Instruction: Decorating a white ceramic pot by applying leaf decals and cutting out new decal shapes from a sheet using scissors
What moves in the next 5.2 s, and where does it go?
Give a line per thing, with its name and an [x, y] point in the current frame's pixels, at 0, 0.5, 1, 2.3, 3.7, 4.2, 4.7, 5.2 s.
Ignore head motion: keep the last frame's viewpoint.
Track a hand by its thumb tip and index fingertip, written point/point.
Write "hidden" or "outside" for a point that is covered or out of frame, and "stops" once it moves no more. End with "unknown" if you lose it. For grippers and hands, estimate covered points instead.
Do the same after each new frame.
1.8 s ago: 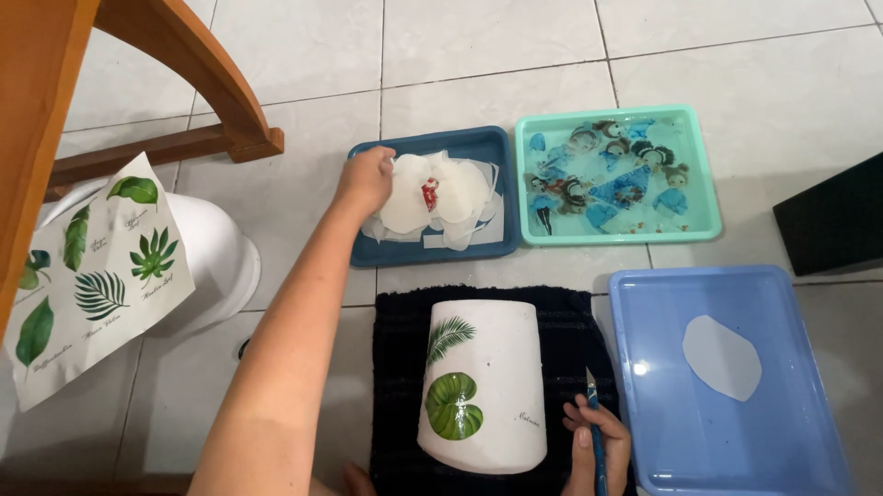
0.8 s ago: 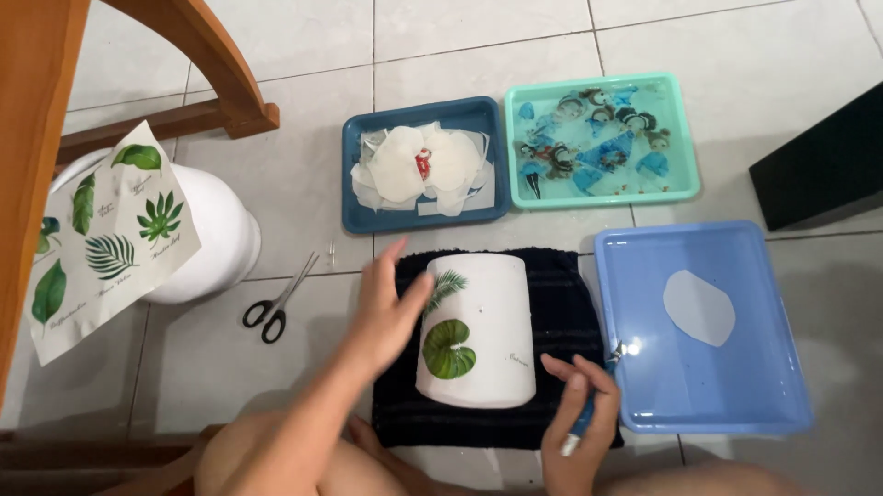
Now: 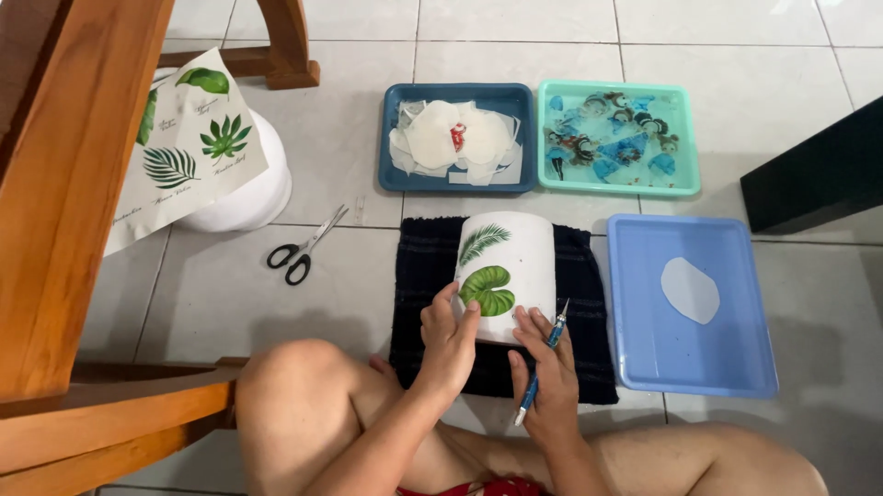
white ceramic pot with leaf decals: [505, 276] [523, 279] [513, 279] [522, 279] [513, 280] stops
blue craft knife: [542, 364] [570, 369] [552, 367] [575, 371] [603, 370] [589, 375] [591, 385] [605, 365]
left hand: [472, 305]/[455, 285] [505, 320]/[482, 287] [473, 317]/[465, 286] [529, 327]/[480, 286] [510, 327]/[520, 313] [515, 328]/[521, 318] [542, 345]/[541, 346] [544, 351]/[549, 350]
right hand: [515, 354]/[515, 331] [545, 354]/[545, 335] [529, 357]/[529, 329] [556, 350]/[554, 333] [553, 352]/[581, 337] [543, 350]/[559, 339] [545, 354]/[559, 348] [550, 359]/[578, 336]

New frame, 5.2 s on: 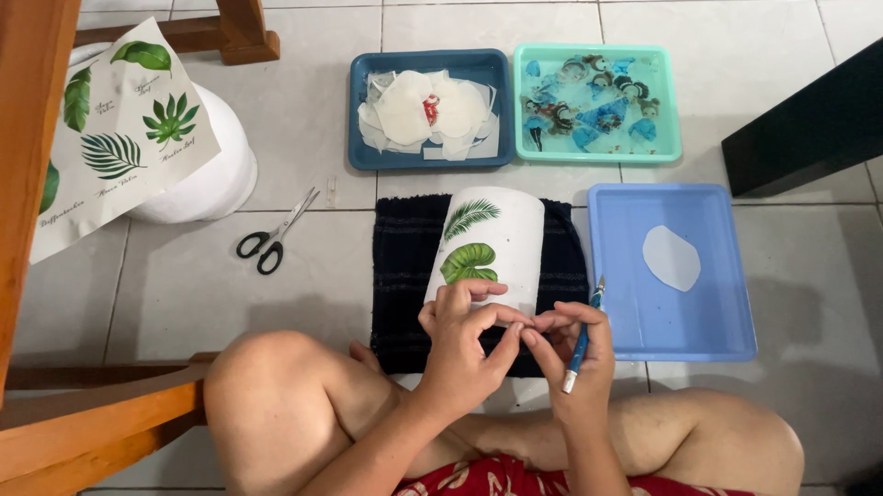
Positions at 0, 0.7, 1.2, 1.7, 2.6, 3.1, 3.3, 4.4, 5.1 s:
blue craft knife: [584, 338] [583, 340] [624, 322] [624, 307] [603, 317] [603, 311] [604, 308] [588, 303] [588, 301]
left hand: [521, 327]/[527, 326] [515, 311]/[518, 318] [371, 148]/[389, 110] [370, 113]/[373, 111] [512, 207]/[509, 181] [531, 210]/[521, 186] [537, 183]/[525, 185] [471, 107]/[471, 106] [376, 130]/[378, 138]
right hand: [529, 335]/[556, 310] [541, 328]/[557, 313] [598, 302]/[602, 293] [599, 288]/[603, 281] [574, 300]/[577, 290] [573, 293]/[578, 285] [577, 290]/[579, 283] [552, 288]/[562, 278] [558, 284]/[562, 277]

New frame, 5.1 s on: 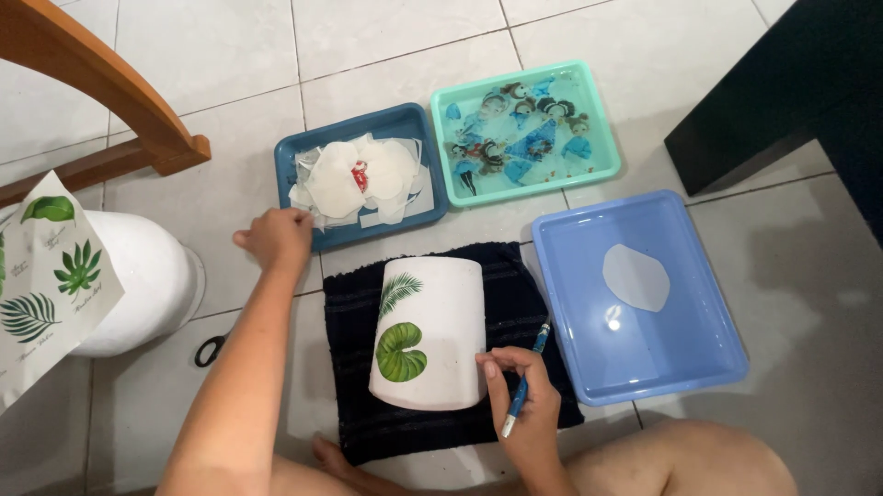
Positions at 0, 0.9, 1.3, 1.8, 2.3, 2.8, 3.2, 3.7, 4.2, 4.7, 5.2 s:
white ceramic pot with leaf decals: [429, 333] [429, 333] [429, 333] [429, 333] [429, 333] [429, 335] [451, 330] [470, 320] [461, 328] [464, 329] [484, 328]
blue craft knife: [526, 379] [751, 343] [745, 326] [733, 327] [615, 335] [546, 385] [524, 446] [555, 412] [554, 422] [556, 423] [564, 434]
white oval backing paper: [636, 277] [636, 277] [645, 283] [644, 249] [339, 169] [333, 184] stops
left hand: [305, 219]/[310, 224] [641, 283]/[648, 246] [628, 291]/[632, 243] [612, 266]/[632, 259] [330, 200]/[310, 165] [374, 279]/[393, 265] [395, 275]/[417, 258] [397, 282]/[413, 260] [384, 279]/[412, 275] [382, 295]/[385, 267] [322, 338]/[316, 319]
right hand: [490, 366]/[495, 356] [726, 318]/[725, 310] [718, 304]/[720, 295] [708, 311]/[709, 301] [594, 330]/[594, 309] [527, 377]/[519, 368] [493, 440]/[495, 410] [524, 408]/[533, 376] [496, 421]/[527, 389] [519, 416]/[525, 389] [529, 420]/[534, 400]

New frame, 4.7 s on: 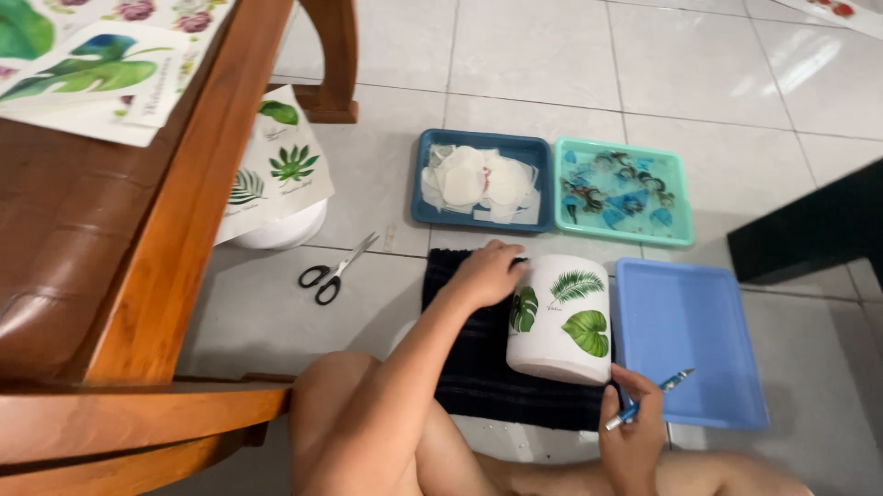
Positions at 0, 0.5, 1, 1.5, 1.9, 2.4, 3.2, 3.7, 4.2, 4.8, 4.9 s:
blue craft knife: [648, 400] [656, 408] [480, 324] [468, 332] stops
black-handled scissors: [335, 271] [335, 271] [335, 271] [335, 271] [357, 263] [382, 254] [425, 298] [612, 356] [586, 354] [584, 362] [586, 361]
sheet of green leaf decals: [276, 165] [276, 165] [276, 165] [276, 165] [276, 165] [293, 158] [401, 145] [499, 168] [539, 204] [540, 208] [545, 212]
left hand: [527, 265]/[522, 247] [467, 283]/[449, 271] [465, 283]/[451, 270] [460, 210]/[443, 246] [244, 220]/[251, 261] [279, 212]/[280, 223] [393, 219]/[392, 198] [437, 220]/[424, 173] [461, 235]/[461, 211] [456, 237]/[459, 194] [460, 243]/[460, 185]
right hand: [613, 390]/[621, 371] [626, 392]/[631, 380] [482, 360]/[469, 312] [442, 264]/[440, 272] [338, 259]/[336, 257] [362, 288]/[368, 279] [418, 324]/[419, 304] [618, 376]/[606, 371] [584, 383]/[582, 368] stops

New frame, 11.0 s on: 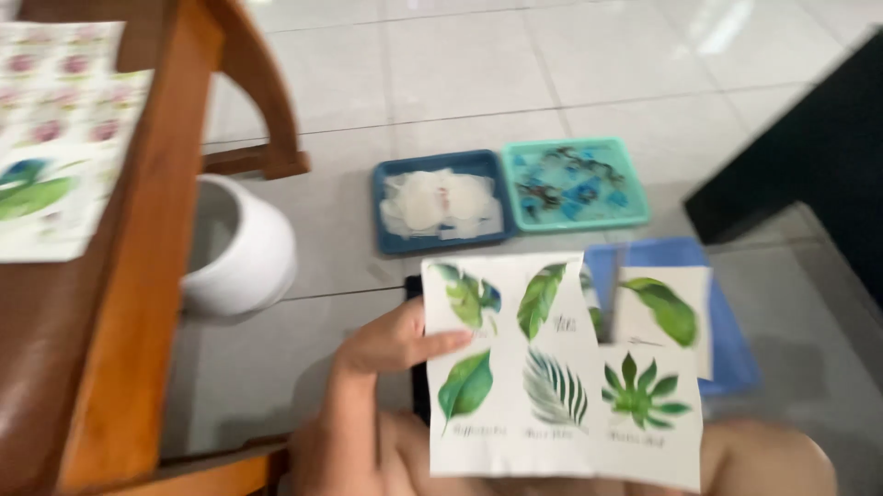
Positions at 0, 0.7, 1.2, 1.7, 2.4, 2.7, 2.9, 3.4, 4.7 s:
black-handled scissors: [614, 289] [533, 354] [510, 381] [552, 359] [585, 346] [579, 343] [577, 350] [570, 359] [567, 366]
sheet of green leaf decals: [545, 369] [212, 213] [220, 216] stops
single banana leaf decal: [665, 314] [564, 314] [514, 341] [474, 257] [541, 299] [528, 286] [528, 294] [524, 308] [508, 326]
left hand: [470, 331]/[486, 315] [186, 258]/[198, 277] [446, 271]/[448, 261] [461, 268]/[460, 271] [533, 312]/[532, 298] [515, 297]/[517, 274] [509, 298]/[515, 281] [501, 295]/[513, 297] [498, 305]/[496, 312]
right hand: [638, 453]/[631, 468] [553, 362]/[548, 399] [517, 399]/[525, 423] [549, 386]/[537, 349] [590, 365]/[563, 344] [578, 365]/[561, 342] [579, 370]/[557, 353] [570, 386]/[549, 371] [571, 390]/[553, 384]

